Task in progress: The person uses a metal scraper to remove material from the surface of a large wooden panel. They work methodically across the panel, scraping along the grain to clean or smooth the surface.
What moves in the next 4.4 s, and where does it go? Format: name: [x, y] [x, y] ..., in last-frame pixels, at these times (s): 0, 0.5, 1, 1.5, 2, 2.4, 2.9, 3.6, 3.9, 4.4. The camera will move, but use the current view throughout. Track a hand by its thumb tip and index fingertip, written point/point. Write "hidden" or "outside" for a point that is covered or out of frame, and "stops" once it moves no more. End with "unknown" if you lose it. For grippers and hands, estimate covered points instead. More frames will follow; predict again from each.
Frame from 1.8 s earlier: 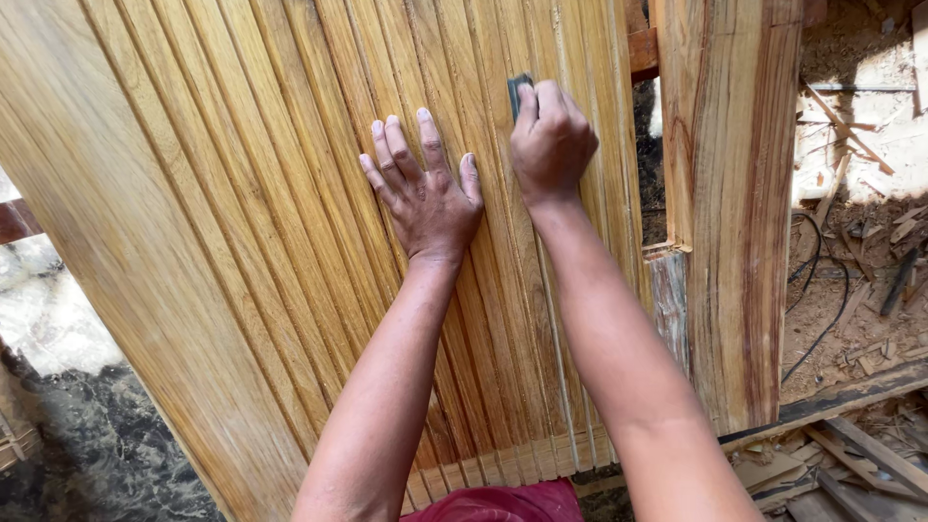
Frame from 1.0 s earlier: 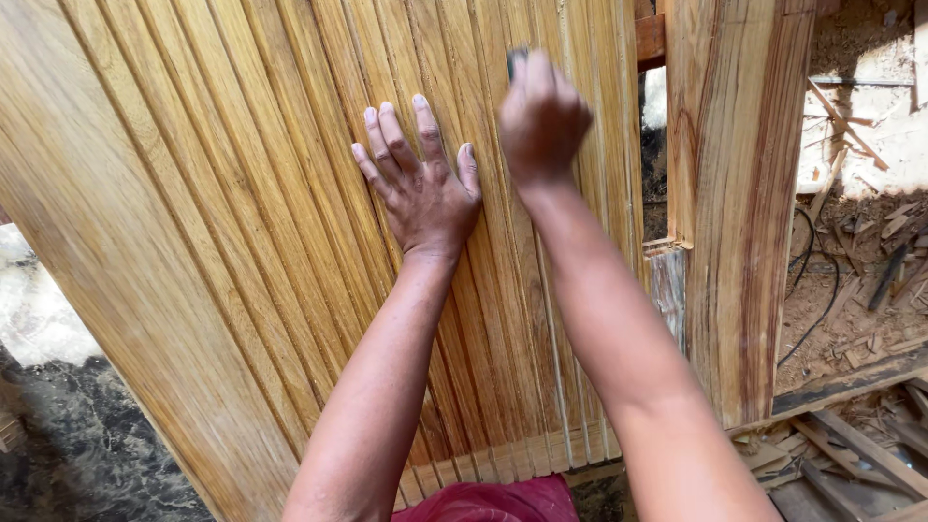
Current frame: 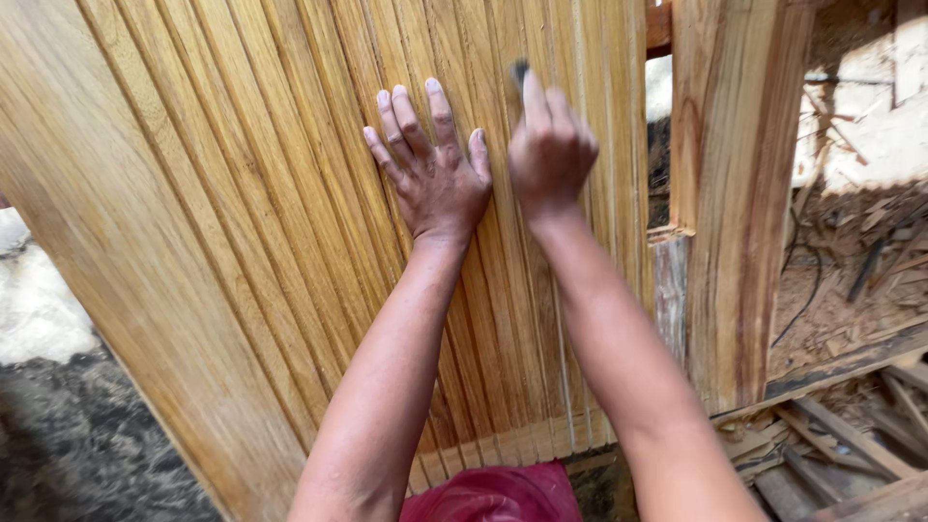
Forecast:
small dark folded scraper: [521, 75] [525, 163] [528, 147] [527, 128] [524, 147] [528, 156] [523, 114] [529, 151] [524, 133] [527, 169]
left hand: [474, 144]/[425, 95] [478, 138]/[428, 88] [474, 148]/[431, 112] [533, 148]/[521, 154] [524, 146]/[522, 157] [525, 141]/[526, 154] [522, 121]/[522, 129] [524, 135]/[524, 139] [521, 129]/[520, 128] [522, 159]/[522, 163]
right hand: [543, 132]/[536, 103] [547, 149]/[539, 105] [583, 166]/[612, 141] [654, 149]/[726, 107] [652, 168]/[715, 116] [655, 163]/[722, 114] stops

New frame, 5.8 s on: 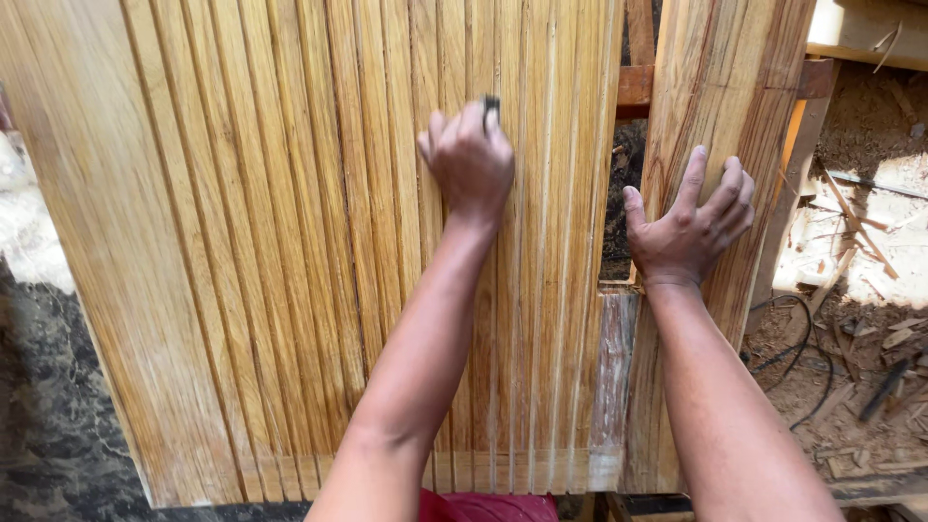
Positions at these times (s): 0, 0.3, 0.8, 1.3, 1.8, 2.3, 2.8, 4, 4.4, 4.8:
small dark folded scraper: [490, 110] [489, 219] [485, 253] [485, 181] [483, 158] [483, 420] [466, 386] [475, 300] [477, 260] [475, 208]
left hand: [484, 124]/[487, 122] [487, 210]/[490, 215] [483, 242]/[485, 248] [482, 190]/[484, 189] [478, 163]/[481, 161] [482, 411]/[481, 415] [457, 363]/[446, 365] [372, 279]/[325, 243] [375, 264]/[329, 225] [376, 259]/[330, 219]
right hand: [629, 188]/[704, 157] [627, 189]/[702, 155] [627, 192]/[699, 159] [625, 190]/[699, 158] [618, 191]/[693, 159] [619, 194]/[692, 165] [475, 420]/[493, 383] [484, 313]/[484, 318] [488, 266]/[485, 273] [485, 217]/[481, 223]

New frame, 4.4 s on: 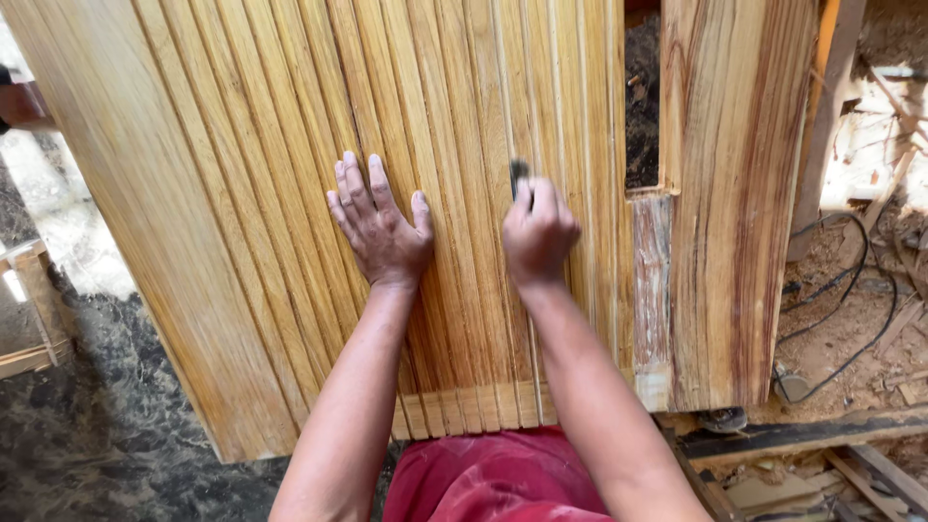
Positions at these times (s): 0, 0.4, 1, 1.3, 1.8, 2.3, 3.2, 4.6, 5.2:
small dark folded scraper: [518, 175] [512, 121] [544, 344] [525, 385] [527, 390] [515, 399] [514, 397] [517, 387] [504, 330]
left hand: [416, 194]/[369, 156] [417, 189]/[369, 150] [417, 199]/[374, 161] [426, 207]/[381, 172] [476, 336]/[430, 300] [469, 355]/[428, 320] [465, 349]/[424, 314] stops
right hand: [529, 180]/[527, 188] [523, 129]/[519, 136] [546, 340]/[549, 339] [528, 389]/[534, 382] [528, 387]/[534, 387] [521, 406]/[522, 408] [521, 406]/[519, 409] [519, 380]/[518, 381] [512, 343]/[511, 344]

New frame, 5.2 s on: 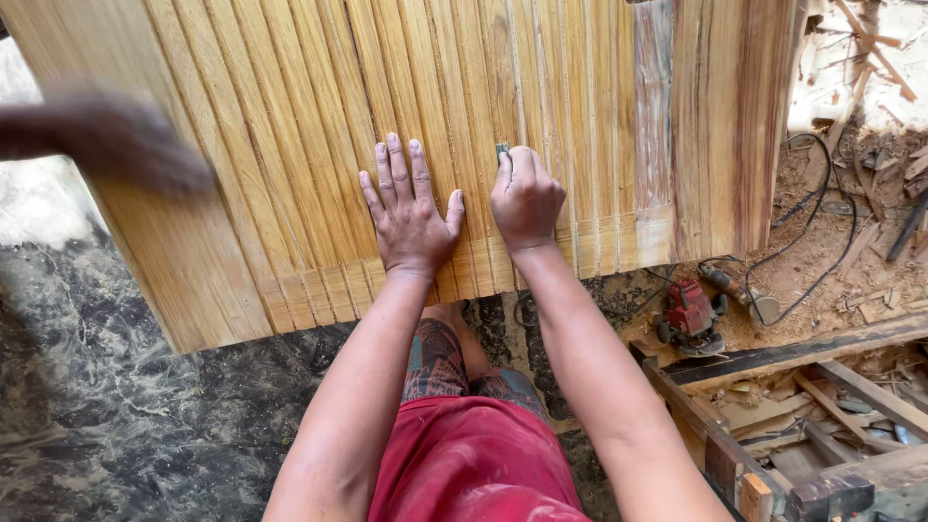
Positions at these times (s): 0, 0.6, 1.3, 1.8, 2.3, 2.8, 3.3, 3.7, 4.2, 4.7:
small dark folded scraper: [503, 155] [509, 207] [497, 107] [493, 81] [493, 22] [496, 28] [494, 47] [524, 268] [528, 240] [526, 212]
left hand: [458, 192]/[409, 141] [460, 193]/[411, 142] [460, 200]/[412, 150] [461, 199]/[412, 150] [463, 197]/[415, 147] [466, 196]/[418, 146] [464, 189]/[415, 140] [467, 187]/[417, 138] [470, 186]/[421, 136] [493, 197]/[451, 164]
right hand: [512, 169]/[510, 175] [512, 184]/[509, 192] [505, 121]/[506, 126] [503, 93]/[500, 98] [501, 40]/[504, 38] [506, 43]/[506, 44] [502, 59]/[503, 63] [527, 245]/[525, 253] [531, 235]/[528, 242] [541, 194]/[542, 202]

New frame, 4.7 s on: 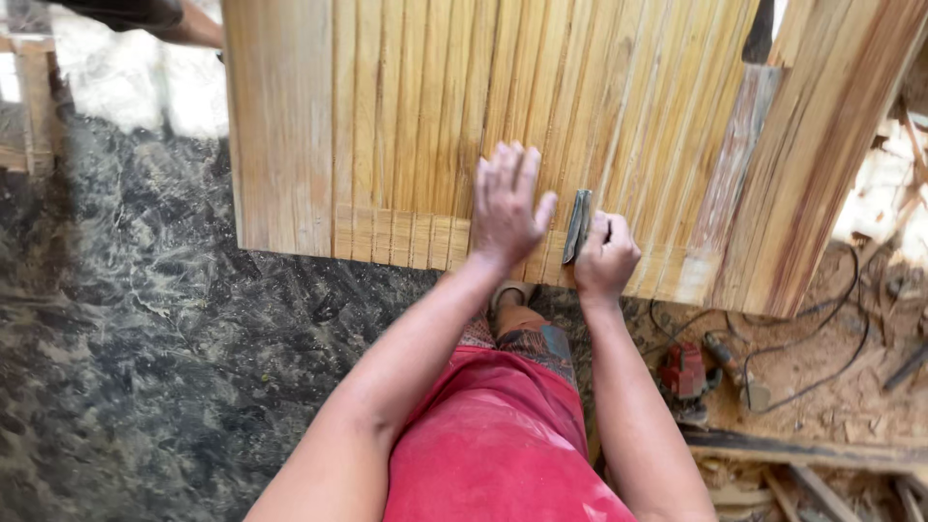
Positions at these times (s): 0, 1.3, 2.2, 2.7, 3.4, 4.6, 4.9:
small dark folded scraper: [577, 226] [560, 263] [564, 225] [569, 255] [563, 253] [576, 181] [587, 129]
left hand: [555, 201]/[531, 156] [562, 265]/[551, 267] [565, 234]/[562, 244] [571, 238]/[570, 248] [563, 269]/[558, 282] [574, 184]/[572, 191] [577, 150]/[576, 158]
right hand: [599, 214]/[595, 222] [664, 179]/[709, 158] stops

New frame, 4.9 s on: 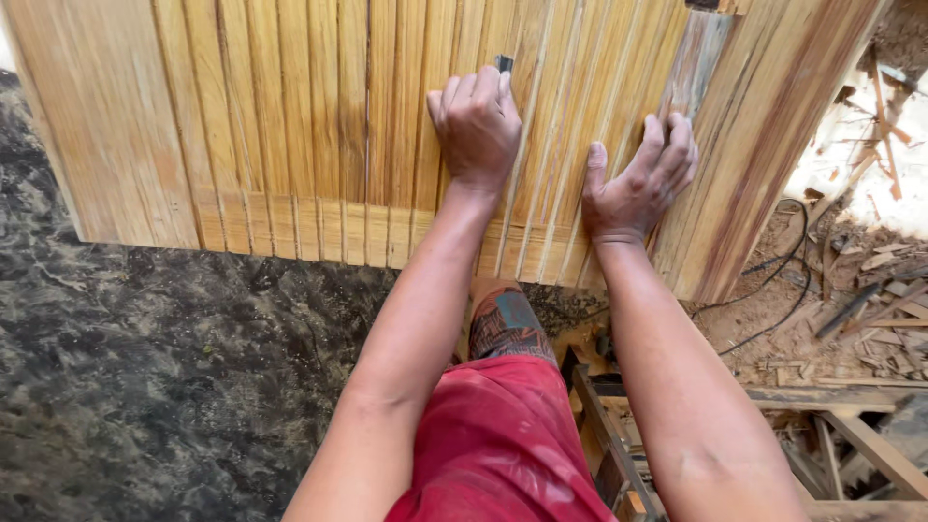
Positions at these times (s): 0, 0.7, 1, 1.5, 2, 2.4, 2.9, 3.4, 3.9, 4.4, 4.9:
small dark folded scraper: [503, 67] [504, 45] [513, 21] [516, 28] outside outside outside outside outside outside outside
left hand: [495, 93]/[494, 104] [502, 49]/[501, 51] [516, 2]/[515, 5] [516, 15]/[513, 29] outside outside outside outside outside outside outside
right hand: [597, 137]/[655, 111] [596, 134]/[657, 106] [597, 135]/[659, 108] [597, 144]/[658, 121] [542, 99]/[619, 75] outside outside outside outside outside outside

